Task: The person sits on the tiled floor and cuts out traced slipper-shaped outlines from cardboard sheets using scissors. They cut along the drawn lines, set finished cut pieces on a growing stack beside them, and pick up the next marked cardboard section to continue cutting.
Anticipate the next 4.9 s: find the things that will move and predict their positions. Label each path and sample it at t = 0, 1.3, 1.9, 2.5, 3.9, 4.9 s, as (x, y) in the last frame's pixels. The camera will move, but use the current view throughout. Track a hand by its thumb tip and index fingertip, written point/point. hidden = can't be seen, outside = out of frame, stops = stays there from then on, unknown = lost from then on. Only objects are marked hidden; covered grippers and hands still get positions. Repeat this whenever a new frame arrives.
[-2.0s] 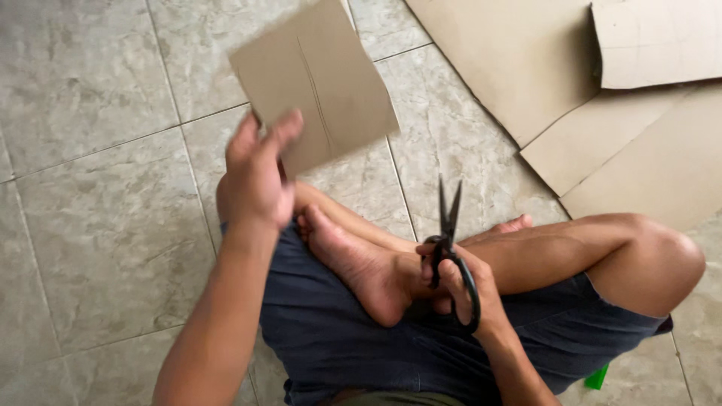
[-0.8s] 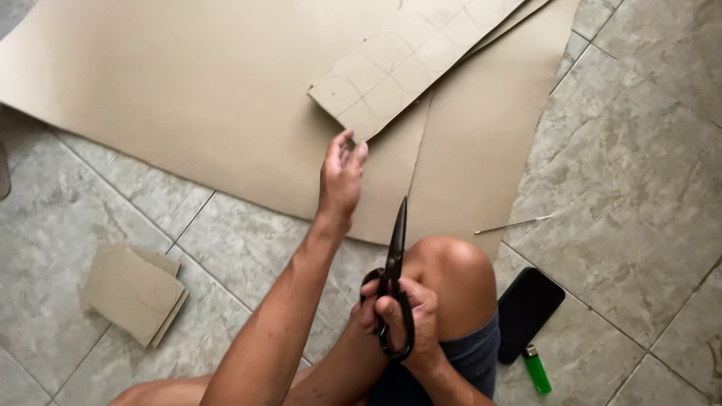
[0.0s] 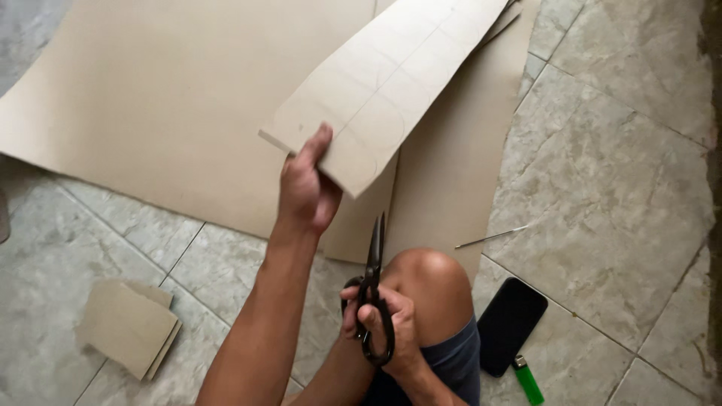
black scissors: (371, 290) (343, 386) (343, 386) (340, 385) outside outside
traced cardboard strip with center line: (389, 79) (348, 220) (338, 215) (329, 220) (270, 274) (280, 317)
left hand: (321, 132)/(333, 115) (269, 362)/(276, 337) (249, 365)/(250, 336) outside/(322, 371) outside outside
right hand: (362, 311)/(344, 299) (516, 268)/(559, 251) (490, 300)/(560, 296) (347, 395)/(366, 384) outside outside

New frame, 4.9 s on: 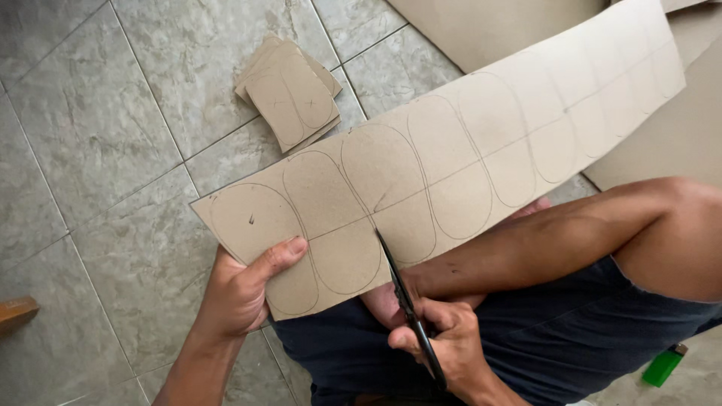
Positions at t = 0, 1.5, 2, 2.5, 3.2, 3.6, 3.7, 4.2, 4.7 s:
black scissors: (408, 304) (399, 299) (399, 297) (391, 286) (440, 271) (467, 267) (466, 270) (464, 279) (426, 287)
traced cardboard strip with center line: (451, 169) (457, 205) (460, 208) (509, 172) (509, 172) (516, 176) (525, 176) (441, 152) (445, 142)
small traced cardboard piece: hidden hidden hidden (315, 289) (283, 88) stops
left hand: (298, 245)/(294, 200) (298, 278)/(287, 210) (296, 282)/(300, 247) (294, 286)/(304, 260) (239, 151)/(245, 132) (372, 212)/(349, 190) (389, 221)/(395, 207) (338, 215)/(345, 200) (299, 240)/(285, 197)
right hand: (388, 336)/(401, 327) (381, 315)/(379, 295) (389, 318)/(387, 306) (383, 301)/(378, 305) (422, 282)/(416, 293) (447, 280)/(439, 278) (447, 282)/(437, 283) (465, 306)/(438, 289) (418, 325)/(397, 267)

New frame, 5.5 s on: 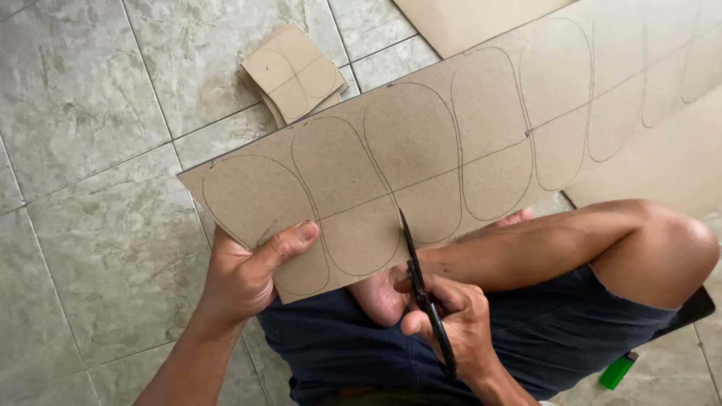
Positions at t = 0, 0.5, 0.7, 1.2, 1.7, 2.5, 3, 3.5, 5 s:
black scissors: (422, 293) (412, 296) (409, 297) (408, 301) (400, 289) (402, 295) (393, 275) (412, 259) (471, 255)
traced cardboard strip with center line: (463, 164) (452, 199) (448, 205) (451, 213) (429, 212) (426, 221) (486, 189) (478, 178) (531, 159)
small traced cardboard piece: hidden hidden hidden hidden hidden hidden (321, 257) (262, 102) (286, 77)
left hand: (307, 232)/(301, 192) (310, 255)/(275, 178) (309, 255)/(273, 174) (302, 264)/(287, 193) (303, 261)/(312, 239) (304, 262)/(310, 236) (305, 267)/(315, 248) (201, 125)/(224, 106) (449, 175)/(446, 164)
right hand: (402, 328)/(404, 289) (397, 316)/(400, 306) (393, 326)/(398, 310) (388, 327)/(403, 322) (382, 301)/(380, 290) (393, 313)/(392, 314) (378, 285)/(381, 293) (399, 273)/(396, 291) (456, 264)/(443, 267)

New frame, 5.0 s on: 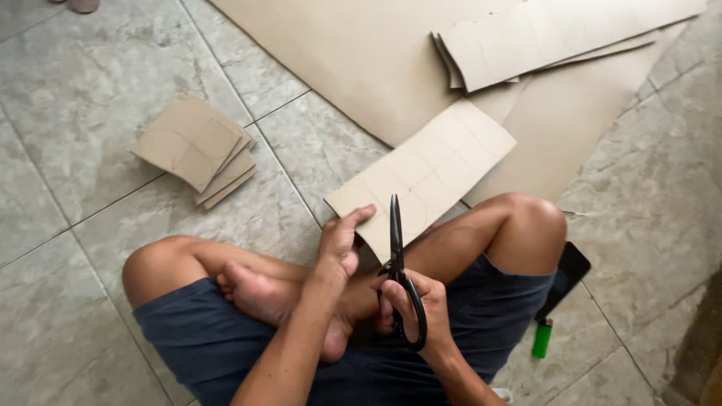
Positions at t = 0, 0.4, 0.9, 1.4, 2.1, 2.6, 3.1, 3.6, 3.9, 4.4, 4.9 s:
black scissors: (398, 271) (389, 282) (369, 299) (371, 310) (372, 312) (382, 311) (367, 301) (367, 306) (354, 294) (341, 266) (377, 278)
traced cardboard strip with center line: (423, 178) (347, 123) (348, 178) (364, 188) (388, 211) (383, 218) (375, 223) (362, 239) (348, 245) (356, 204) (356, 204)
small traced cardboard piece: hidden hidden hidden hidden hidden hidden hidden hidden hidden (254, 256) (212, 161)
left hand: (366, 205)/(363, 195) (261, 198)/(248, 164) (263, 264)/(252, 228) (247, 269)/(229, 221) (252, 286)/(245, 238) (238, 276)/(237, 227) (254, 282)/(261, 263) (258, 287)/(264, 266) (259, 291)/(267, 269) (224, 247)/(229, 225) (328, 214)/(288, 208)
right hand: (387, 282)/(378, 288) (396, 300)/(366, 290) (367, 318)/(341, 287) (359, 352)/(360, 314) (357, 346)/(364, 323) (368, 338)/(372, 326) (351, 311)/(348, 291) (358, 316)/(367, 320) (342, 305)/(336, 299) (333, 274)/(338, 294) (363, 295)/(374, 274)

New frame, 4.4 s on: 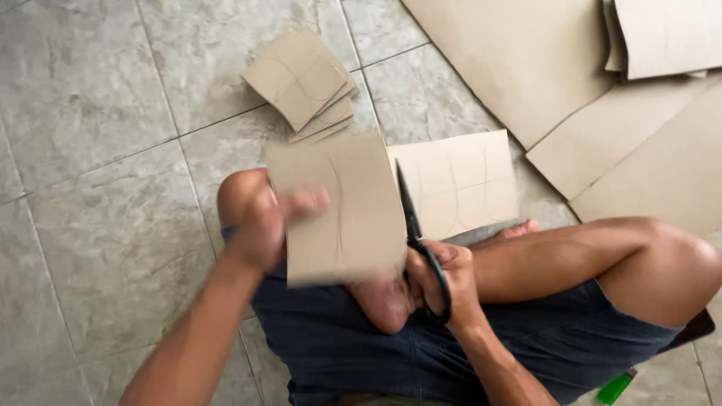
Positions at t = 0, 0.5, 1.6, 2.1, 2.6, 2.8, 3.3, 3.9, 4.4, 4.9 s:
black scissors: (416, 242) (451, 265) (452, 280) (445, 302) (448, 300) (448, 302) (454, 311) (443, 299) (446, 303) (444, 252)
traced cardboard strip with center line: (451, 186) (451, 186) (421, 179) (427, 197) (431, 216) (433, 217) (431, 225) (425, 246) (430, 253) (485, 184)
small traced cardboard piece: (338, 211) (320, 102) stops
left hand: (311, 194)/(318, 172) (409, 183)/(369, 165) (337, 224)/(339, 181) (327, 227)/(323, 177) (331, 237)/(333, 192) (326, 240)/(330, 194) (326, 245)/(319, 191) (337, 249)/(322, 207) (344, 252)/(347, 222) (347, 214)/(356, 198)
right hand: (407, 249)/(405, 270) (432, 278)/(448, 260) (447, 309)/(425, 273) (428, 340)/(429, 300) (428, 326)/(428, 302) (426, 335)/(428, 306) (431, 343)/(440, 311) (428, 304)/(425, 284) (427, 307)/(437, 300) (433, 258)/(424, 261)

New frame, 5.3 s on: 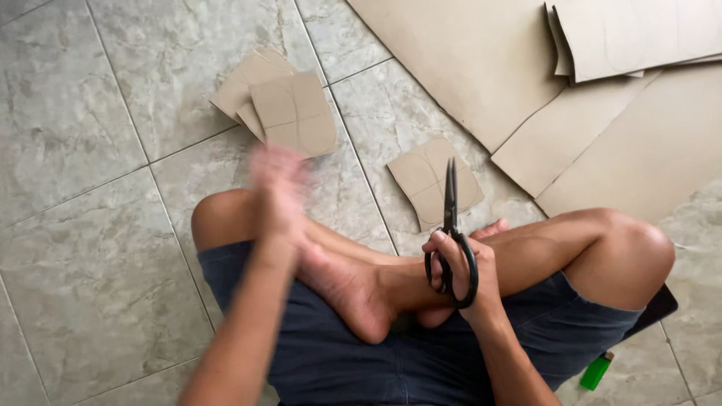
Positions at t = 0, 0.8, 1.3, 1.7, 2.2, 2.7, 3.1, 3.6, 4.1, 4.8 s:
black scissors: (451, 235) (445, 233) (399, 252) (507, 210) (555, 177) (571, 180) (575, 184) (435, 272) (398, 287) (390, 296)
traced cardboard strip with center line: (434, 183) (308, 121) (274, 97) stops
traced cardboard strip with slash marks: (643, 36) (643, 36) (643, 36) (643, 36) outside outside outside (620, 78) (458, 166) (466, 181)
left hand: (274, 157)/(272, 144) (273, 121)/(264, 119) (340, 153)/(363, 136) (352, 143)/(362, 99) (581, 86)/(562, 54) (643, 1)/(628, 12) outside (348, 155)/(347, 113) (306, 223)/(304, 182) (292, 251)/(296, 210)
right hand: (438, 233)/(428, 249) (429, 235)/(422, 246) (381, 279)/(411, 240) (490, 217)/(482, 216) (546, 172)/(522, 177) (572, 175)/(537, 171) (583, 185)/(541, 179) (460, 299)/(402, 273) (391, 302)/(372, 277) (382, 315)/(377, 308)

